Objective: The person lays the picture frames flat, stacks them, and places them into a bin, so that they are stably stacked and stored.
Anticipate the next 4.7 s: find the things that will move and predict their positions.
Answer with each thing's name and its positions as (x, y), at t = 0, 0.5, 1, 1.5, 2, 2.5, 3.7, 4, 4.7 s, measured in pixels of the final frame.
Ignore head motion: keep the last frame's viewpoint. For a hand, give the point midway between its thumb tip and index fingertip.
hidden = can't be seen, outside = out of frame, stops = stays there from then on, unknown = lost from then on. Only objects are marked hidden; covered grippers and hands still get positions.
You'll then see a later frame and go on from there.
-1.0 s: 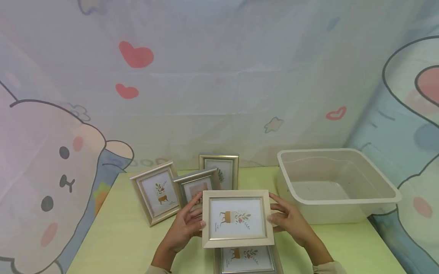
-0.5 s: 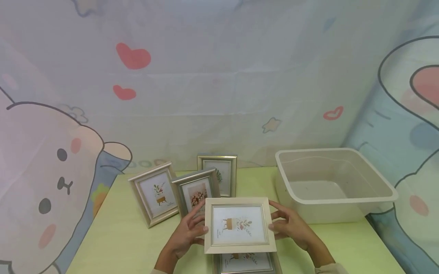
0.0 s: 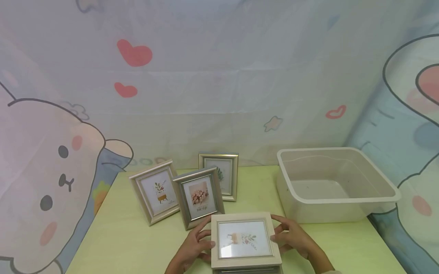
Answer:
cream picture frame with deer print: (244, 240) (246, 245) stops
left hand: (212, 223) (214, 231) (215, 233) (216, 233) (216, 234) (216, 234) (186, 214) (185, 209) (186, 207)
right hand: (266, 220) (266, 227) (266, 229) (268, 232) (267, 233) (267, 233) (246, 195) (233, 189) (217, 174)

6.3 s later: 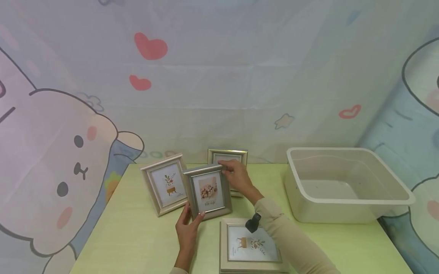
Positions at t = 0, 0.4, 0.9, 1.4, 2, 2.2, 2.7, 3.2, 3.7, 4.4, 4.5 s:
gray picture frame with pink flower print: (208, 192) (209, 192) (210, 187) (210, 183) (211, 181) (211, 181) (213, 183) (217, 185) (215, 184) (218, 188) (218, 189)
left hand: (196, 203) (196, 204) (194, 204) (191, 201) (190, 200) (191, 199) (190, 198) (191, 196) (187, 191) (189, 185) (190, 185)
right hand: (219, 165) (220, 166) (226, 162) (230, 162) (235, 163) (235, 164) (239, 168) (244, 172) stops

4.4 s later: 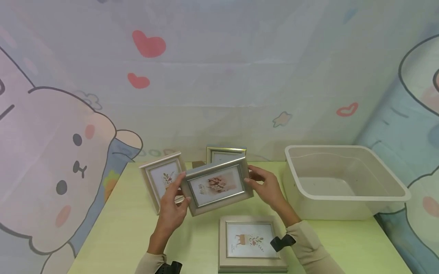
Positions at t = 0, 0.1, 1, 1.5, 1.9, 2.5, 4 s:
gray picture frame with pink flower print: (217, 186) (217, 187) (223, 190) (228, 192) (234, 193) (239, 203) (243, 196)
left hand: (188, 183) (189, 183) (195, 186) (199, 185) (204, 186) (206, 192) (209, 193)
right hand: (244, 171) (244, 170) (245, 175) (251, 181) (257, 184) (260, 191) (264, 191)

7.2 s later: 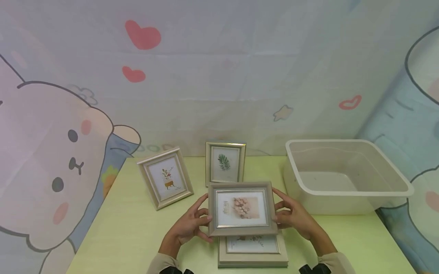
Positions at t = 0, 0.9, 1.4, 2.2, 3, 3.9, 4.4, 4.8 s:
gray picture frame with pink flower print: (242, 208) (251, 226) (253, 231) stops
left hand: (210, 201) (219, 218) (220, 221) (220, 222) (209, 200) (207, 174) stops
right hand: (268, 198) (273, 211) (274, 217) (275, 218) (263, 188) (243, 153) (239, 149) (237, 148)

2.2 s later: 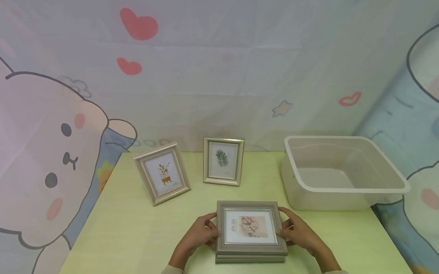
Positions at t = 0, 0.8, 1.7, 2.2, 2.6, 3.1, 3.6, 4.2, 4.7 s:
left hand: (218, 218) (207, 196) (204, 171) (204, 169) (206, 170) (205, 173) (199, 170) (201, 167) unknown
right hand: (272, 214) (261, 184) (242, 150) (237, 145) (235, 144) (234, 144) (237, 140) (244, 138) unknown

